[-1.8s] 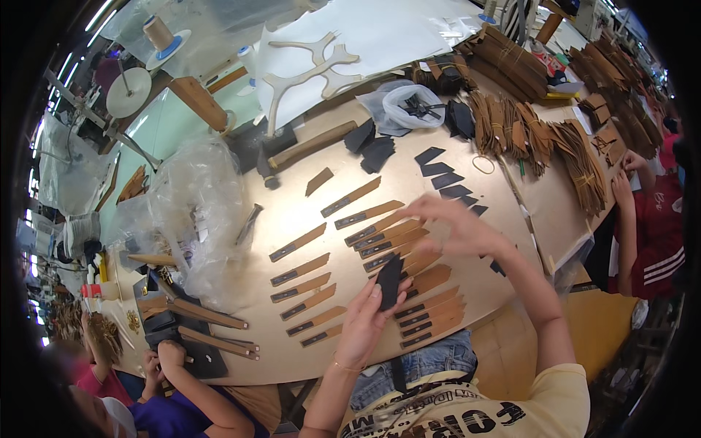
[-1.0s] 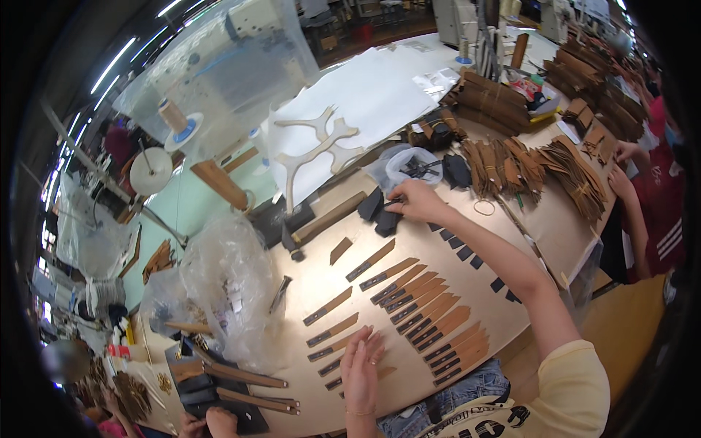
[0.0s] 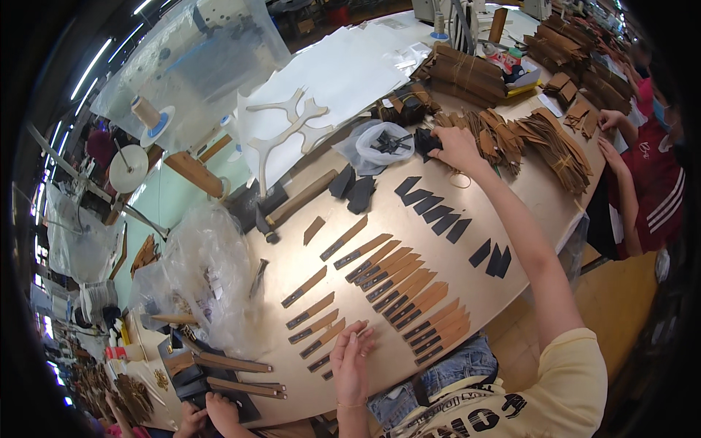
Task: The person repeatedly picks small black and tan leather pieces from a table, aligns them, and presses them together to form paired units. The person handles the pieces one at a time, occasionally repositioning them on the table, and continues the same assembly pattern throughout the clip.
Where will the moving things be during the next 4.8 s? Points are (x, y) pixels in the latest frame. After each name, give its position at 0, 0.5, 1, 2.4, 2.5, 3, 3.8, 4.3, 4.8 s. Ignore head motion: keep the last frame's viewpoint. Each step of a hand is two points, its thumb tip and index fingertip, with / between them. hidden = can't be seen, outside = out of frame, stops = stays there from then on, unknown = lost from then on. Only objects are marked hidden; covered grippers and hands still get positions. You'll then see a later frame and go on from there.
thick stack of black leather pieces: (428, 142) (427, 142) (434, 136) (413, 335) (413, 333) (427, 334) stops
black slanted leather piece: (504, 263) (504, 263) (504, 263) (500, 268) (500, 268) (502, 291) (502, 291) (499, 289) (495, 286)
black slanted leather piece: (494, 260) (494, 260) (494, 260) (494, 260) (494, 260) (494, 260) (491, 280) (486, 284) (483, 279)
black slanted leather piece: (481, 253) (481, 253) (481, 253) (481, 253) (481, 253) (481, 253) (481, 253) (480, 270) (477, 271)
left hand: (352, 335)/(359, 324) (355, 336)/(363, 324) (354, 337)/(361, 327) (417, 334)/(415, 301) (416, 333)/(410, 299) (426, 336)/(420, 301) (426, 337)/(422, 303) (429, 331)/(420, 293) (429, 334)/(417, 300)
right hand: (430, 155)/(434, 138) (435, 151)/(435, 135) (442, 139)/(438, 124) (491, 265)/(483, 250) (507, 258)/(501, 242) (497, 310)/(504, 282) (475, 311)/(493, 279) (475, 302)/(479, 273) (443, 340)/(441, 322)

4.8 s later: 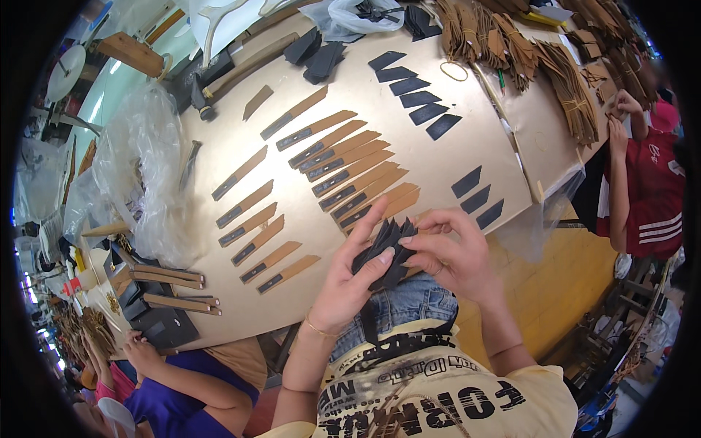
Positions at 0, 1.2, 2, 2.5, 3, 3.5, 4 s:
thick stack of black leather pieces: (386, 253) (386, 243) (357, 254) (370, 260) (376, 259) (387, 265) (382, 259)
left hand: (390, 253)/(379, 203) (390, 248)/(385, 197) (364, 247)/(368, 198) (379, 256)/(385, 208) (389, 254)/(394, 209) (392, 251)/(405, 218) (389, 245)/(403, 218)
right hand: (407, 264)/(408, 240) (412, 254)/(410, 231) (458, 145)/(457, 142) (463, 156)/(460, 136) (463, 179)/(463, 155) (418, 248)/(399, 214) (445, 226)/(438, 221)

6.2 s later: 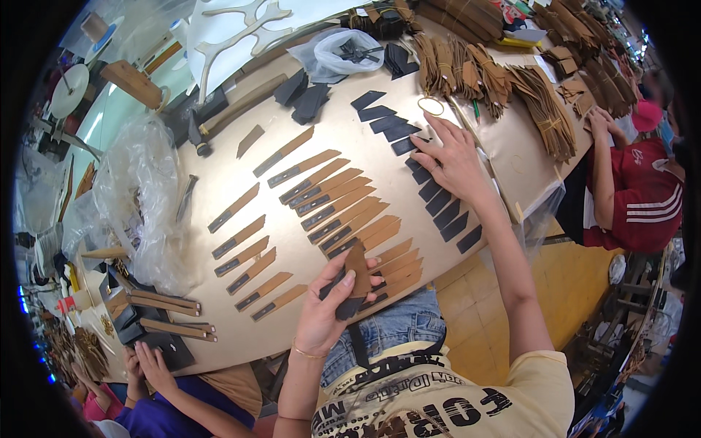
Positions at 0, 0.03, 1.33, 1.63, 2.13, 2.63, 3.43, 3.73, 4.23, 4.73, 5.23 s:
thick stack of black leather pieces: (348, 283) (348, 283) (361, 285) (354, 284) (350, 298) (315, 255) (294, 85) (288, 84) stops
black slanted leather piece: (470, 239) (470, 239) (470, 239) (470, 239) (470, 239) (470, 239) (470, 239) (470, 239) (469, 238) (479, 287) (441, 293)
left hand: (349, 274)/(355, 247) (349, 273)/(356, 247) (352, 266)/(367, 245) (320, 261)/(353, 238) (360, 297)/(353, 242) (310, 259)/(279, 213) (235, 288)/(223, 269) (277, 305)/(262, 285) (377, 324)/(384, 307) (405, 332)/(405, 314) (426, 303)/(426, 293)
right hand: (418, 156)/(417, 137) (419, 156)/(418, 137) (423, 240)/(419, 224) (390, 291)/(371, 286) (386, 310)/(368, 287) (321, 256)/(306, 236) (297, 72)/(308, 51) (348, 66)/(350, 51) (477, 245)/(486, 217) (458, 289)/(465, 286) (444, 306)/(440, 283)

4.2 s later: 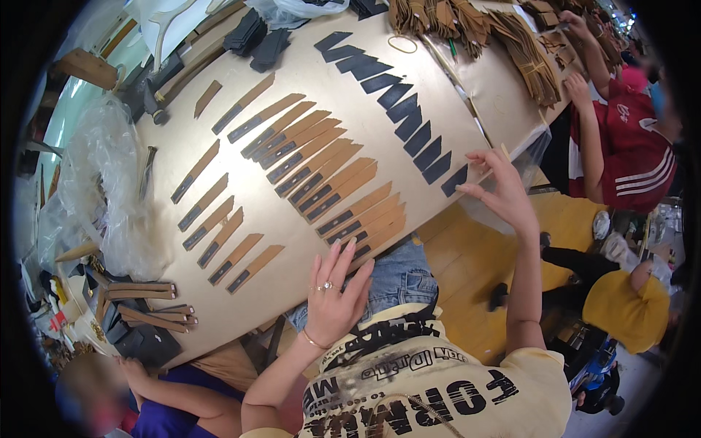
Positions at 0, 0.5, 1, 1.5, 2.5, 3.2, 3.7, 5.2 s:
black slanted leather piece: (455, 181) (471, 232) (431, 240) (449, 197) (445, 191) stops
long tan leather strip: (378, 245) (378, 245) (378, 245) (377, 246) (376, 248) (405, 234) (353, 141) (389, 103)
left hand: (362, 282)/(367, 263) (394, 289)/(391, 268) (414, 254)/(412, 244) (437, 231)/(443, 212) (355, 274)/(354, 265) (383, 245)/(380, 235) (317, 188)/(310, 173) (370, 128)/(362, 118)
right hand: (464, 190)/(471, 159) (447, 237)/(455, 233) (434, 257)/(427, 231) (462, 200)/(462, 183) (443, 213)/(448, 200) (425, 237)/(421, 217) (381, 146)/(387, 115) (415, 112)/(410, 100)

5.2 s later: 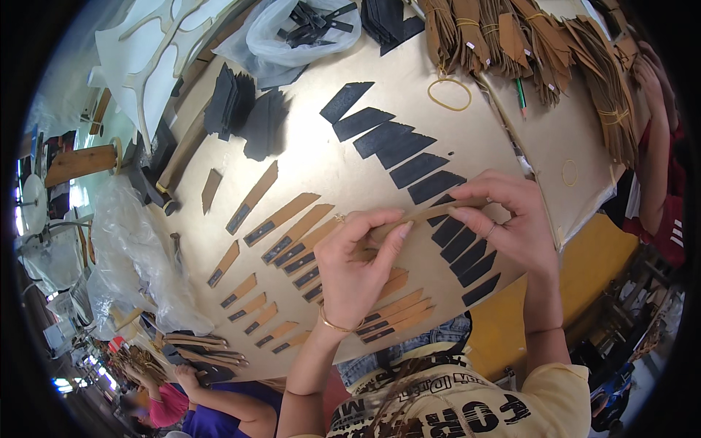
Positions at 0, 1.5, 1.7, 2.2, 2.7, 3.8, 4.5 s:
long tan leather strip: (425, 216) (421, 195) (422, 195) (423, 195) (433, 190) (428, 191) (424, 185)
left hand: (402, 230)/(393, 214) (401, 211)/(396, 205) (402, 211)/(395, 204) (400, 224)/(408, 198) (399, 226)/(407, 201) (401, 221)/(410, 199) (403, 209)/(410, 192)
right hand: (459, 214)/(454, 195) (447, 190)/(447, 179) (447, 189)/(447, 178) (445, 193)/(444, 179) (465, 191)/(481, 160) (462, 176)/(468, 170) (471, 188)/(452, 176)

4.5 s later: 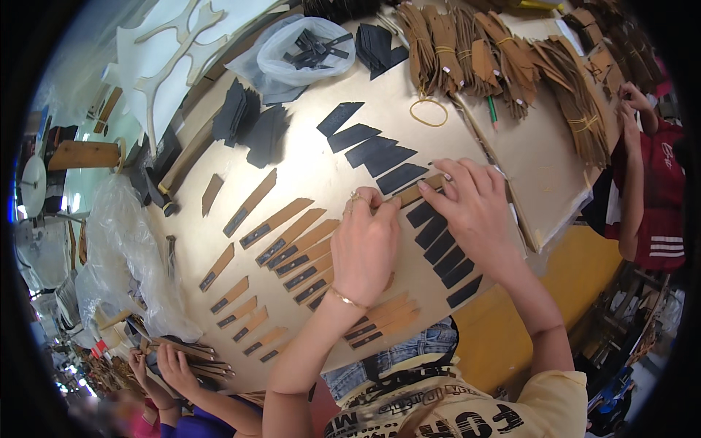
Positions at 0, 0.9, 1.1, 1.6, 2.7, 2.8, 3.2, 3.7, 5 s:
left hand: (389, 217)/(394, 201) (389, 205)/(388, 189) (401, 215)/(406, 188) (416, 225)/(422, 191) (417, 226)/(423, 191) (417, 226)/(421, 190) (418, 226)/(417, 190) (399, 210)/(392, 181) (413, 223)/(424, 195)
right hand: (451, 197)/(432, 186) outside (439, 201)/(446, 174) (443, 175)/(456, 173) (444, 173)/(452, 171) (444, 172)/(452, 170) (445, 174)/(453, 174) (443, 201)/(426, 182) (443, 184)/(450, 184)

